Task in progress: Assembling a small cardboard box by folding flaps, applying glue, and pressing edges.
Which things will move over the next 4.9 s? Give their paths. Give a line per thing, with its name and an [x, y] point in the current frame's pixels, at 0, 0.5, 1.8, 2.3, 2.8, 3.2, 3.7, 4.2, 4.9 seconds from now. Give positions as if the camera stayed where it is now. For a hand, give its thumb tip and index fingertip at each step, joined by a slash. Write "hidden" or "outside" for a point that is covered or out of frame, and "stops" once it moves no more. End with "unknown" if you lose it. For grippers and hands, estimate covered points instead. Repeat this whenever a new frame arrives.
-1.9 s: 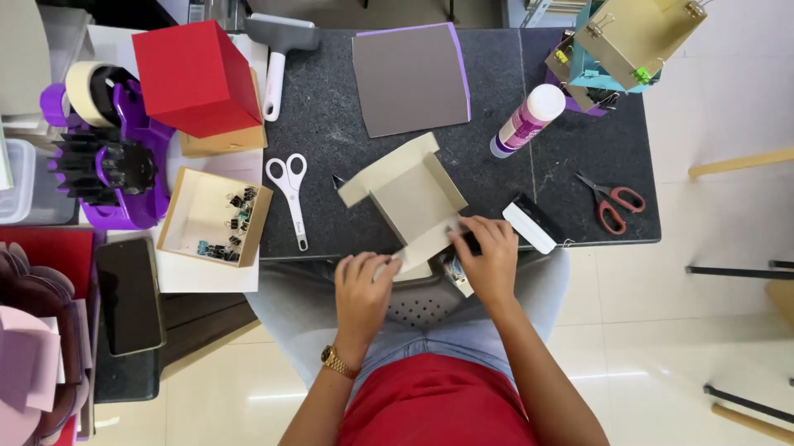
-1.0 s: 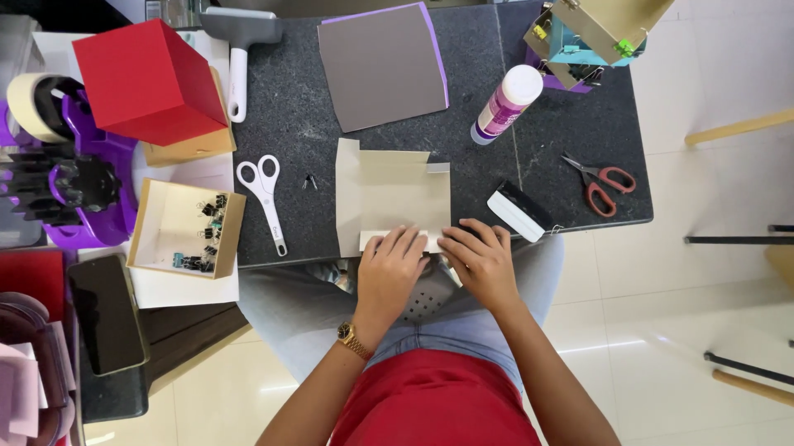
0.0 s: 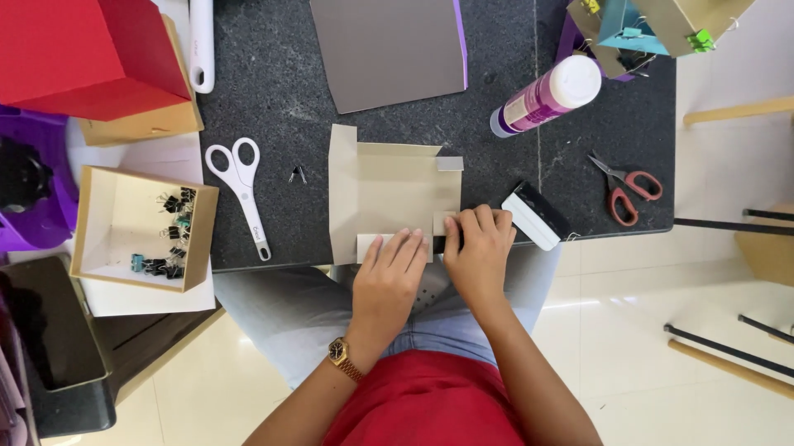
black and white squeegee: [536, 216] [536, 216] [536, 216] [536, 216] [536, 216] [536, 216] [536, 216] [518, 212] [472, 225]
left hand: [416, 260]/[425, 242] [418, 258]/[427, 239] [418, 262]/[436, 236] [421, 265]/[431, 237] [421, 264]/[432, 236] [420, 264]/[433, 237] [419, 268]/[436, 236] [415, 267]/[444, 235] [437, 246]/[450, 227]
right hand: [449, 218]/[454, 229] [444, 217]/[453, 229] [453, 253]/[449, 233] [440, 259]/[443, 231] [443, 257]/[444, 228] [454, 253]/[441, 226] [456, 258]/[444, 228] [510, 226]/[518, 206] [459, 232]/[484, 225]

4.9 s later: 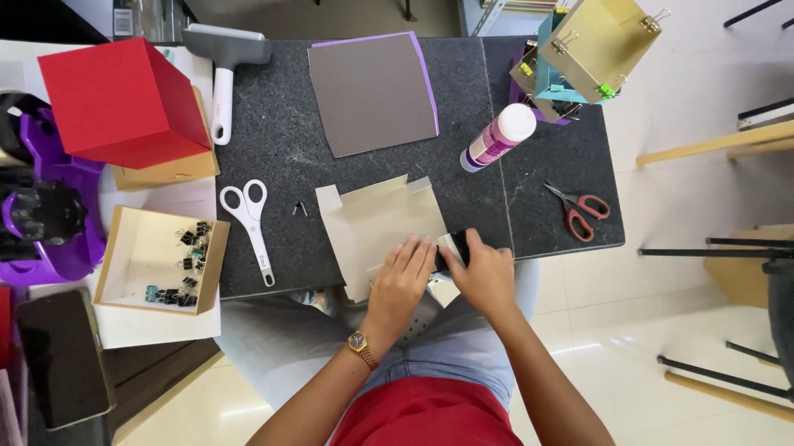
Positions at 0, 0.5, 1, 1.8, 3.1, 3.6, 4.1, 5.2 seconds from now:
beige cardboard box blank: [382, 234] [382, 234] [390, 245] [410, 245] [409, 242] [411, 243] [410, 250] [414, 230]
black and white squeegee: [454, 251] [489, 248] [492, 247] [474, 210] [472, 216] [485, 203] [503, 216] [506, 214]
left hand: [424, 265]/[433, 247] [423, 267]/[432, 248] [417, 255]/[438, 236] [443, 249]/[449, 218] [442, 249]/[443, 219] [443, 248]/[444, 218] [458, 225]/[448, 192] [446, 276]/[447, 254]
right hand: [442, 254]/[463, 247] [470, 237]/[489, 236] [474, 238]/[490, 229] [461, 209]/[473, 185] [454, 217]/[463, 192] [474, 204]/[489, 178] [491, 248]/[506, 231] [460, 265]/[469, 254]

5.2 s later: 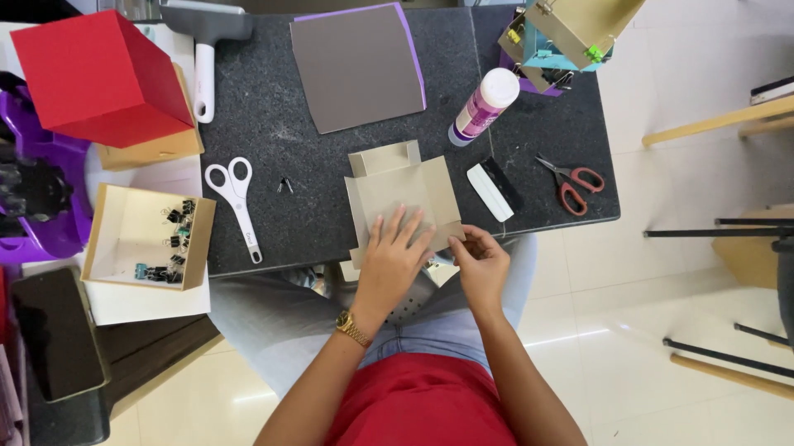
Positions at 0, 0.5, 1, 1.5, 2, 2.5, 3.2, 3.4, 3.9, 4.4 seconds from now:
beige cardboard box blank: [402, 206] [404, 201] [404, 198] [403, 198] [405, 198] [406, 192] [407, 189] [407, 187] [403, 188] [400, 186]
black and white squeegee: [494, 188] [494, 188] [494, 188] [494, 188] [494, 188] [494, 188] [494, 188] [494, 188] [495, 187] [505, 210]
left hand: [434, 251]/[435, 228] [437, 245]/[436, 223] [436, 243]/[439, 223] [435, 244]/[438, 223] [433, 243]/[437, 223] [426, 248]/[416, 221] [425, 244]/[418, 225] [424, 244]/[423, 225] [427, 244]/[422, 227] [427, 261]/[435, 219]
right hand: [450, 240]/[459, 229] [452, 245]/[456, 225] [448, 247]/[453, 226] [447, 247]/[455, 225] [447, 242]/[449, 228] [436, 245]/[429, 231] [432, 254]/[427, 229] [430, 257]/[427, 229] [492, 195]/[509, 171] [505, 208]/[508, 194]

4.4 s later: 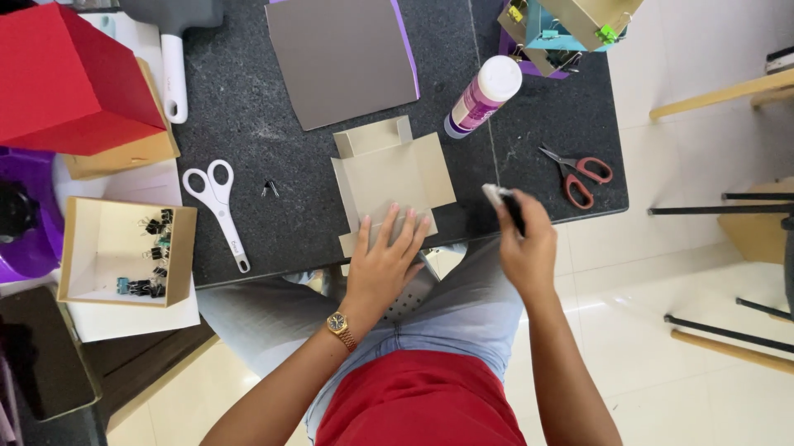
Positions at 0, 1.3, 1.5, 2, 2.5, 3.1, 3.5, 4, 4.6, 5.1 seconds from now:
beige cardboard box blank: [391, 185] [388, 177] [389, 175] [387, 172] [388, 171] [386, 170] [386, 168] [383, 172] [387, 174] [388, 180]
black and white squeegee: [504, 207] [503, 196] [509, 192] [509, 192] [509, 192] [468, 224] [457, 225] [457, 222] [463, 233] [508, 179]
left hand: [422, 262]/[429, 220] [401, 274]/[427, 222] [404, 272]/[425, 223] [404, 265]/[422, 223] [403, 264]/[426, 221] [399, 242]/[427, 212] [403, 233]/[427, 212] [401, 233]/[426, 212] [402, 236]/[424, 215] [406, 264]/[427, 232]
right hand: [503, 206]/[507, 191] [497, 210]/[492, 190] [449, 233]/[443, 211] [423, 237]/[427, 213] [426, 236]/[436, 208] [470, 225]/[447, 217] [458, 219]/[437, 214] [462, 220]/[439, 210] [470, 233]/[446, 228] [508, 191]/[525, 163]

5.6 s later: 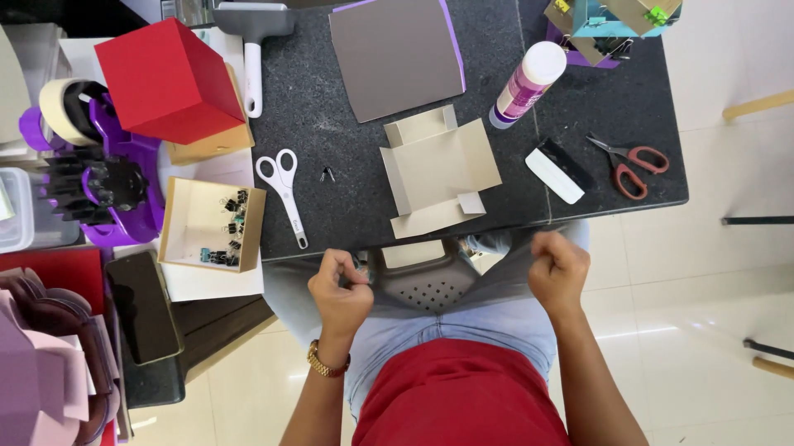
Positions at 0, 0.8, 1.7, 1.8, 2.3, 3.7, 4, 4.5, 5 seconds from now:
beige cardboard box blank: [435, 171] [435, 171] [435, 168] [420, 172] [415, 181] stops
left hand: [352, 277]/[358, 277] [450, 274]/[442, 223] [394, 215]/[416, 195] [404, 218]/[414, 206] [423, 232]/[428, 224] [433, 233]/[443, 213] [432, 236]/[443, 215] [438, 237]/[449, 210] [438, 240]/[446, 206]
right hand: [548, 247]/[533, 259] [408, 332]/[416, 331] [401, 251]/[406, 231] [417, 242]/[419, 236] [446, 239]/[445, 231] [452, 209]/[467, 223] [451, 212]/[469, 215] [463, 231]/[453, 211] [464, 234]/[453, 210]

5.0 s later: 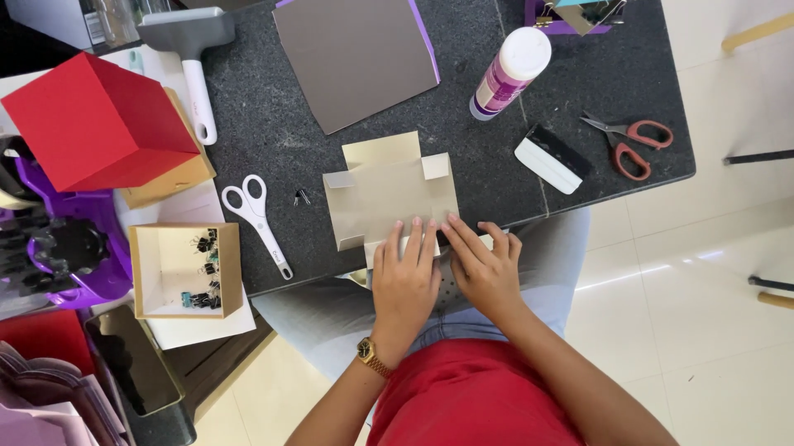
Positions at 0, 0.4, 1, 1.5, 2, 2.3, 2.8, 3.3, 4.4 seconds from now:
beige cardboard box blank: [391, 199] [392, 202] [390, 206] [388, 204] [396, 207] [402, 212] [428, 228] stops
black and white squeegee: [552, 160] [552, 160] [513, 184] [458, 232] [510, 208] [497, 195] [495, 172] [485, 168] [500, 164]
left hand: [431, 260]/[434, 224] [425, 253]/[440, 226] [441, 250]/[441, 223] [441, 251]/[444, 225] [458, 259]/[451, 218] [433, 229]/[450, 218] [445, 222]/[463, 190] [436, 225]/[460, 188] [450, 226]/[460, 193]
right hand: [457, 247]/[443, 225] [467, 253]/[443, 228] [505, 197]/[524, 177] [459, 241]/[471, 223] [499, 206]/[520, 186] [491, 201]/[508, 174] [486, 180]/[492, 145] [481, 178]/[476, 147] [494, 176]/[509, 141]

